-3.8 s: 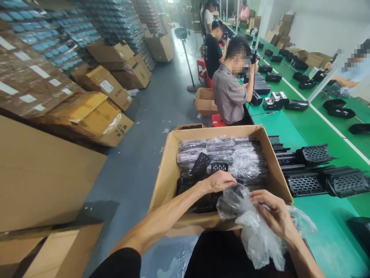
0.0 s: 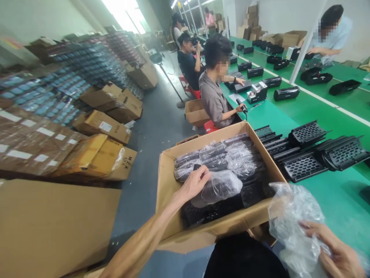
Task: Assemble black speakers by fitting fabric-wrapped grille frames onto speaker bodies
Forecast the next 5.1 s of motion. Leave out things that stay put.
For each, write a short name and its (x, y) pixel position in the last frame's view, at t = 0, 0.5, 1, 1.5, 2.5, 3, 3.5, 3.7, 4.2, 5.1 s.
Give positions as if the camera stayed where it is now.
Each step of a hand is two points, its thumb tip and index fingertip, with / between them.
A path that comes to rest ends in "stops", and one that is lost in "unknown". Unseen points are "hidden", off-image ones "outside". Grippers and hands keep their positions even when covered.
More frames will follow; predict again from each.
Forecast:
bunch of clear plastic bags: (295, 228) (289, 247) (290, 247) (268, 220) hidden hidden (281, 214) (276, 221) (274, 217) (280, 237)
clear plastic bag: (219, 188) (218, 177) (215, 183) (223, 179) hidden hidden hidden hidden hidden hidden
clear plastic bag: hidden hidden hidden hidden (224, 194) (194, 185) (215, 184) (224, 185) (230, 188) hidden
black plastic grille frame: hidden hidden hidden hidden hidden (194, 192) (217, 192) (212, 183) hidden hidden
left hand: (209, 175)/(207, 180) (216, 179)/(209, 188) (209, 160)/(208, 164) (211, 163)/(209, 164) (224, 197)/(219, 197) (188, 156)/(189, 164) (197, 157)/(200, 157) (191, 171)/(202, 174) (218, 194)/(215, 199) (208, 183)/(203, 188)
right hand: (312, 243)/(306, 236) (290, 244)/(278, 218) (264, 222)/(268, 232) (240, 188)/(240, 195) unknown

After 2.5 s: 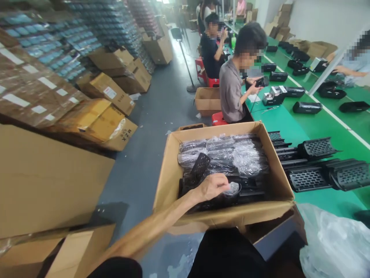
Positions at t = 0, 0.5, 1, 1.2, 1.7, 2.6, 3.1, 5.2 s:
bunch of clear plastic bags: hidden hidden (283, 220) (279, 226) (281, 222) (286, 242) (278, 236) (277, 238)
clear plastic bag: (231, 188) (209, 173) (224, 177) (233, 180) (239, 184) hidden hidden hidden
black plastic grille frame: hidden (207, 180) (225, 185) (220, 175) hidden hidden hidden hidden
left hand: (231, 191)/(226, 190) (208, 143)/(208, 151) (213, 146)/(216, 147) (202, 158)/(213, 164) (225, 187)/(221, 191) (224, 174)/(216, 178) (225, 156)/(222, 158) (222, 166)/(222, 166)

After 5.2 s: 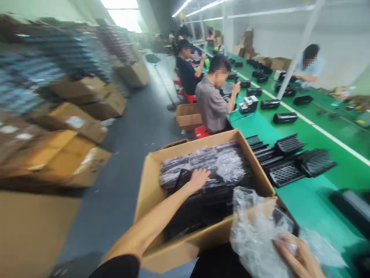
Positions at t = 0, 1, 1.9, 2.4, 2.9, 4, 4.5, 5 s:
bunch of clear plastic bags: (263, 236) (287, 257) (262, 223) (260, 230) (265, 235) (260, 216) hidden hidden
clear plastic bag: hidden (201, 178) (199, 182) (205, 183) (202, 185) (226, 183) hidden hidden
clear plastic bag: hidden hidden hidden hidden hidden hidden (210, 177) (182, 209)
left hand: (208, 178)/(208, 177) (200, 170)/(201, 174) (188, 172)/(183, 180) (203, 174)/(196, 179) (207, 165)/(196, 169) (213, 176)/(210, 182) (207, 175)/(202, 184) (188, 183)/(181, 187)
right hand: (276, 239)/(271, 249) (296, 257)/(294, 253) (248, 195)/(257, 202) (246, 217)/(244, 216) (238, 223)/(250, 229) (258, 184)/(258, 185) unknown

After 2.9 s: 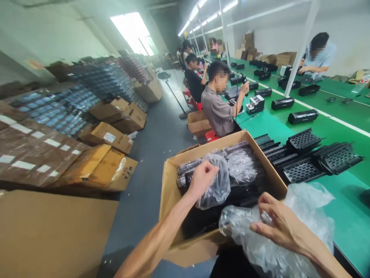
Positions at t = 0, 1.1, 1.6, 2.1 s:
bunch of clear plastic bags: (277, 232) (272, 215) hidden hidden
clear plastic bag: (214, 182) (237, 181) hidden hidden
clear plastic bag: hidden hidden (221, 175) (197, 202)
left hand: (218, 164)/(209, 168) (224, 174)/(221, 180) (218, 173)/(214, 181) (201, 179)/(195, 183)
right hand: (249, 219)/(261, 226) (269, 182)/(269, 183) unknown

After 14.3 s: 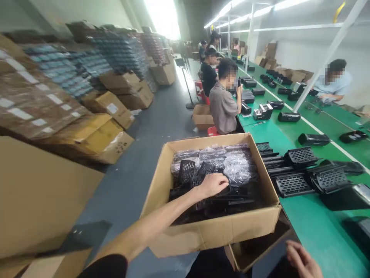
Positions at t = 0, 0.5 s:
left hand: (227, 183)/(228, 186) (241, 180)/(235, 177)

